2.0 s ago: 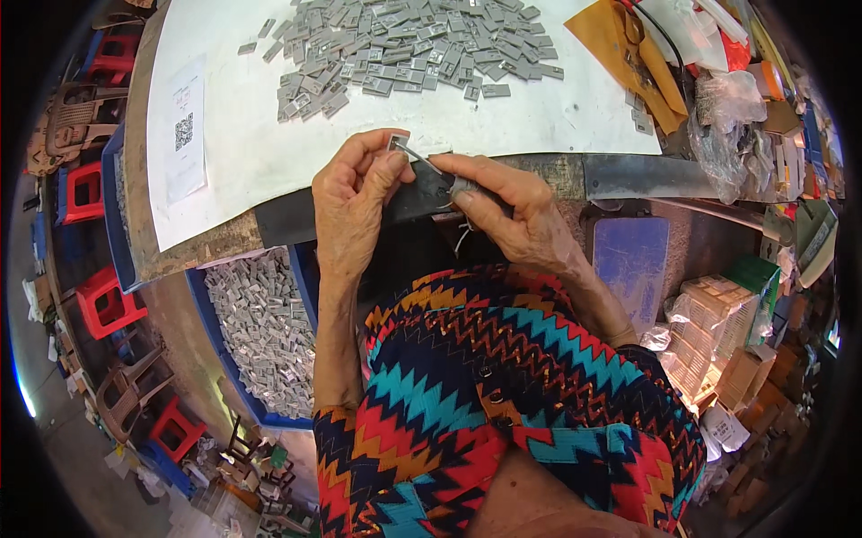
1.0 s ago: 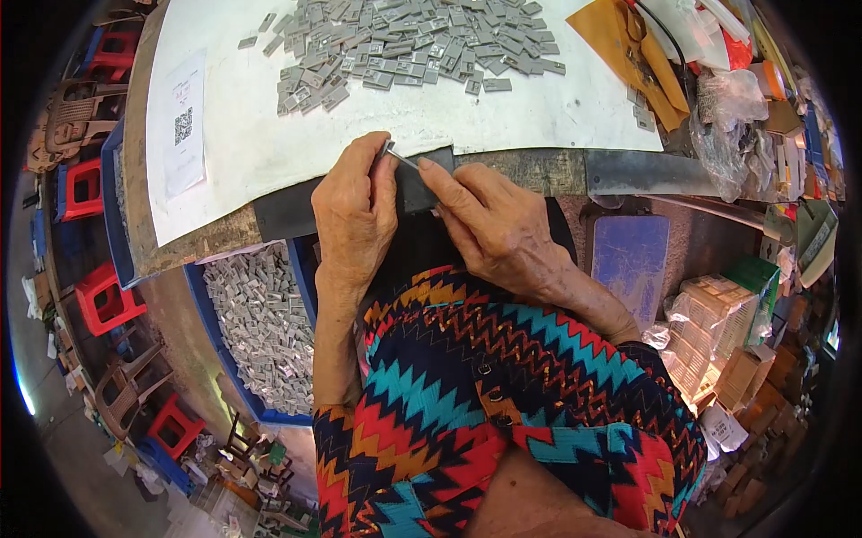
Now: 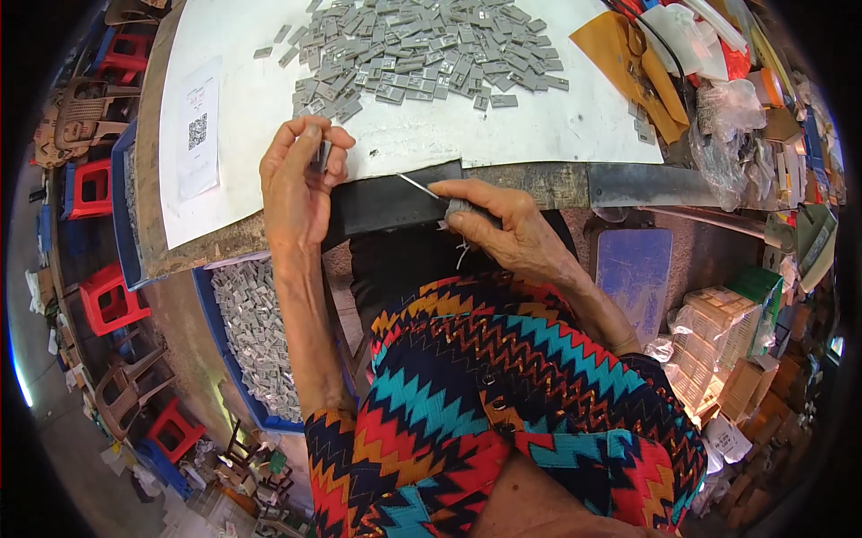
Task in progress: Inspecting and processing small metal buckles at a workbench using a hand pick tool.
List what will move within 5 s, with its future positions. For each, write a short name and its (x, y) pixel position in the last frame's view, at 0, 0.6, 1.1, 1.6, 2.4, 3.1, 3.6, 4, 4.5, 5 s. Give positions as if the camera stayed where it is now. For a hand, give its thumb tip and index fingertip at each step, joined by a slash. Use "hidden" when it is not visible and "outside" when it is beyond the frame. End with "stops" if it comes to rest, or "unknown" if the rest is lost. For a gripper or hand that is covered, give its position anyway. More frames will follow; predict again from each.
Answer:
metal pick with wrapped handle: (451, 206) (456, 213) (456, 209) (455, 212) (465, 201) (449, 201) (440, 205) (411, 240) (437, 235) (460, 218)
small grey metal buckle: (322, 155) hidden hidden hidden (384, 194) hidden hidden hidden hidden hidden
small grey metal buckle: hidden hidden (352, 114) (344, 126) (409, 167) (405, 167) (402, 164) hidden hidden hidden
left hand: (315, 127)/(328, 121) (352, 110)/(350, 105) (368, 119)/(360, 115) (353, 131)/(342, 122) (415, 176)/(419, 158) (406, 180)/(404, 159) (400, 179)/(401, 158) (304, 248)/(300, 227) (257, 291)/(254, 282) (347, 105)/(350, 93)
right hand: (456, 221)/(439, 195) (458, 229)/(441, 197) (458, 228)/(444, 201) (458, 231)/(442, 201) (471, 220)/(455, 183) (458, 232)/(444, 190) (453, 231)/(435, 186) (420, 258)/(398, 226) (445, 252)/(419, 221) (467, 236)/(446, 203)

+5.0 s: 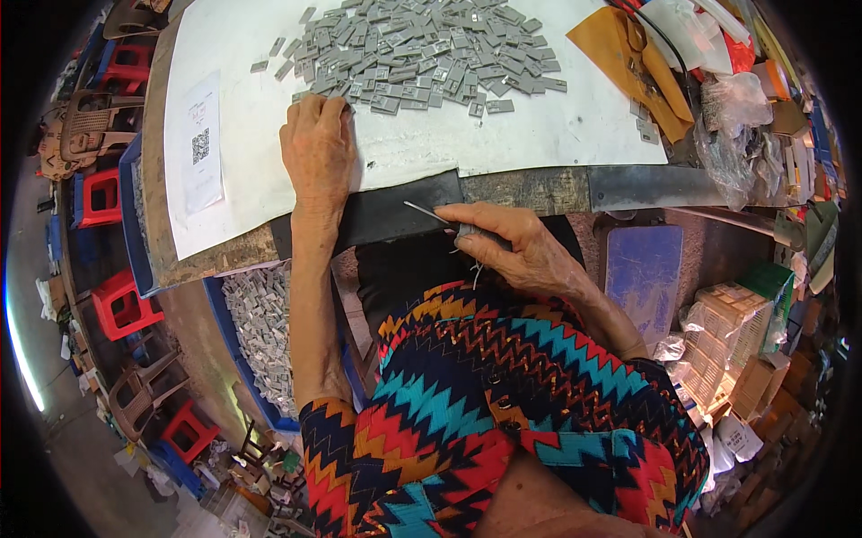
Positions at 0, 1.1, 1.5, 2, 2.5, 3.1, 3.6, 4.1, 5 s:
metal pick with wrapped handle: (458, 227) (458, 205) (457, 209) (439, 202) (439, 209) (471, 205) stops
left hand: (344, 116)/(345, 105) (409, 174)/(415, 161) (409, 180)/(408, 163) (399, 185)/(398, 167) (396, 177)/(395, 164) (360, 108)/(371, 109) (369, 123)/(378, 109) (376, 126)/(379, 107) (381, 152)/(358, 138)
right hand: (465, 245)/(443, 212) (466, 225)/(438, 177) (467, 228)/(445, 189) (457, 231)/(438, 193) (447, 235)/(432, 193) (473, 218)/(455, 185) (476, 233)/(462, 198) stops

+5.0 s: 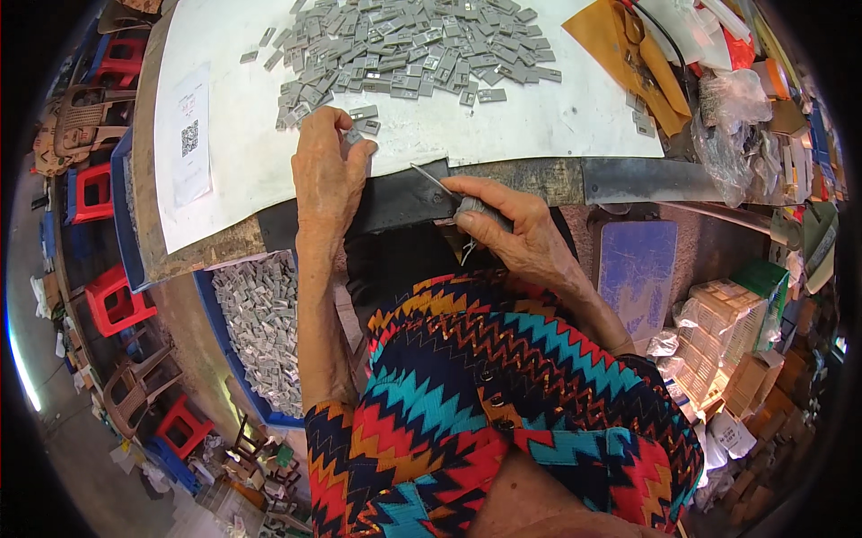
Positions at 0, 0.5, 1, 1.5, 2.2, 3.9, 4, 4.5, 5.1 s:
metal pick with wrapped handle: (463, 202) (465, 195) (458, 200) (464, 201) (468, 206) (457, 218) (456, 217) (436, 212) (407, 225)
small grey metal buckle: hidden (334, 154) (363, 170) (395, 189) hidden hidden hidden hidden hidden
small grey metal buckle: (353, 137) (361, 136) (394, 160) (403, 164) (414, 177) (401, 181) (400, 179) (397, 179) hidden
left hand: (369, 142)/(345, 128) (369, 143)/(358, 126) (379, 156)/(395, 133) (376, 154)/(420, 145) (389, 166)/(424, 159) (402, 190)/(399, 171) (402, 192)/(398, 172) (393, 197)/(391, 173) (352, 213)/(353, 188)
right hand: (463, 222)/(449, 187) (467, 215)/(451, 178) (458, 219)/(443, 178) (465, 221)/(453, 184) (466, 228)/(455, 188) (458, 238)/(443, 202) (457, 238)/(444, 201) (451, 231)/(432, 199) (419, 247)/(399, 212)

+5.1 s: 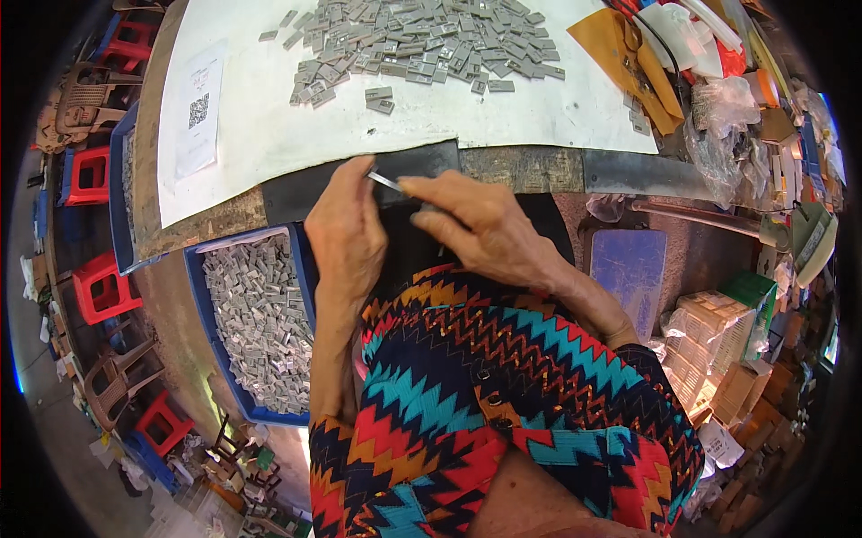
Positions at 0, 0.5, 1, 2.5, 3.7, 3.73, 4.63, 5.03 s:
metal pick with wrapped handle: (416, 198) (450, 206) (470, 202) (462, 182) (446, 192) stops
small grey metal buckle: (380, 106) (380, 106) (380, 106) (388, 123) (392, 156) (394, 156) (406, 154) (405, 154)
left hand: (362, 185)/(365, 160) (255, 309)/(253, 299) (364, 99)/(369, 85) (375, 128)/(366, 113) (396, 159)/(404, 139) (397, 161)/(406, 140) (408, 163)/(418, 143) (406, 162)/(412, 144)
right hand: (426, 220)/(409, 185) (453, 226)/(437, 193) (473, 221)/(455, 188) (461, 197)/(440, 171) (451, 209)/(431, 164) (450, 211)/(429, 164) (458, 208)/(436, 158) (455, 211)/(440, 170)

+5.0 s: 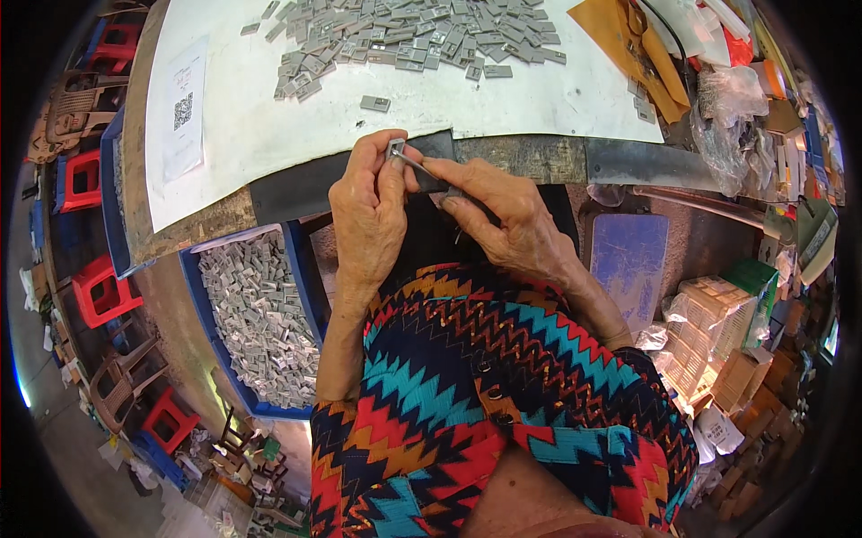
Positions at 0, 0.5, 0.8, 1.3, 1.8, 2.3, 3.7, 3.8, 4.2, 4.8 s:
metal pick with wrapped handle: (446, 186) (430, 179) (439, 179) (459, 184) (468, 182) (467, 167) (455, 181) (450, 173) (443, 177) (423, 216)
small grey metal buckle: (396, 148) (393, 148) (399, 140) (334, 96) (343, 105) (355, 116) hidden hidden hidden hidden
small grey metal buckle: (374, 104) (374, 104) (374, 104) (374, 104) (377, 104) (393, 102) (409, 135) (415, 131) (418, 133) hidden
left hand: (397, 156)/(404, 136) (389, 162)/(390, 136) (397, 159)/(398, 130) (341, 100)/(352, 97) (366, 108)/(362, 94) (394, 113)/(387, 105) (406, 148)/(407, 132) (408, 151)/(411, 123) (408, 151)/(414, 120) (250, 279)/(248, 256)
right hand: (451, 206)/(433, 164) (446, 205)/(426, 166) (442, 202)/(432, 160) (459, 200)/(447, 171) (466, 197)/(454, 169) (465, 185)/(448, 147) (455, 205)/(446, 159) (454, 203)/(447, 153) (457, 203)/(438, 154) (426, 234)/(397, 197)

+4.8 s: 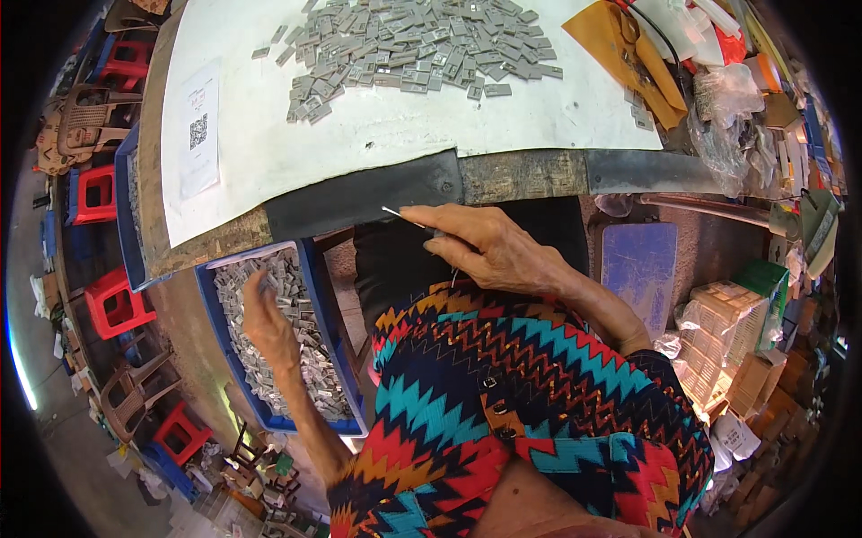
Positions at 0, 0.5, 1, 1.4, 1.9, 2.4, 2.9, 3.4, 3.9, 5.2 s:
metal pick with wrapped handle: (432, 231) (463, 229) (488, 230) (487, 233) (484, 237) (514, 238) (478, 188) (469, 187) (467, 191) (470, 199)
small grey metal buckle: hidden hidden hidden hidden hidden hidden (411, 136) (408, 147) (408, 151) (417, 164)
left hand: (266, 292)/(264, 271) (304, 213)/(306, 190) (493, 91)/(502, 75) (434, 109)/(438, 100) (484, 95)/(486, 81) (461, 96)/(467, 73) (396, 136)/(394, 132) (395, 151)/(397, 136) (378, 152)/(407, 139) (418, 170)/(423, 155)
right hand: (435, 249)/(407, 213) (461, 246)/(438, 211) (487, 244)/(466, 211) (487, 249)/(466, 212) (485, 254)/(464, 218) (516, 256)/(486, 220) (479, 208)/(456, 173) (467, 206)/(448, 170) (463, 212)/(449, 172) (468, 217)/(450, 178)

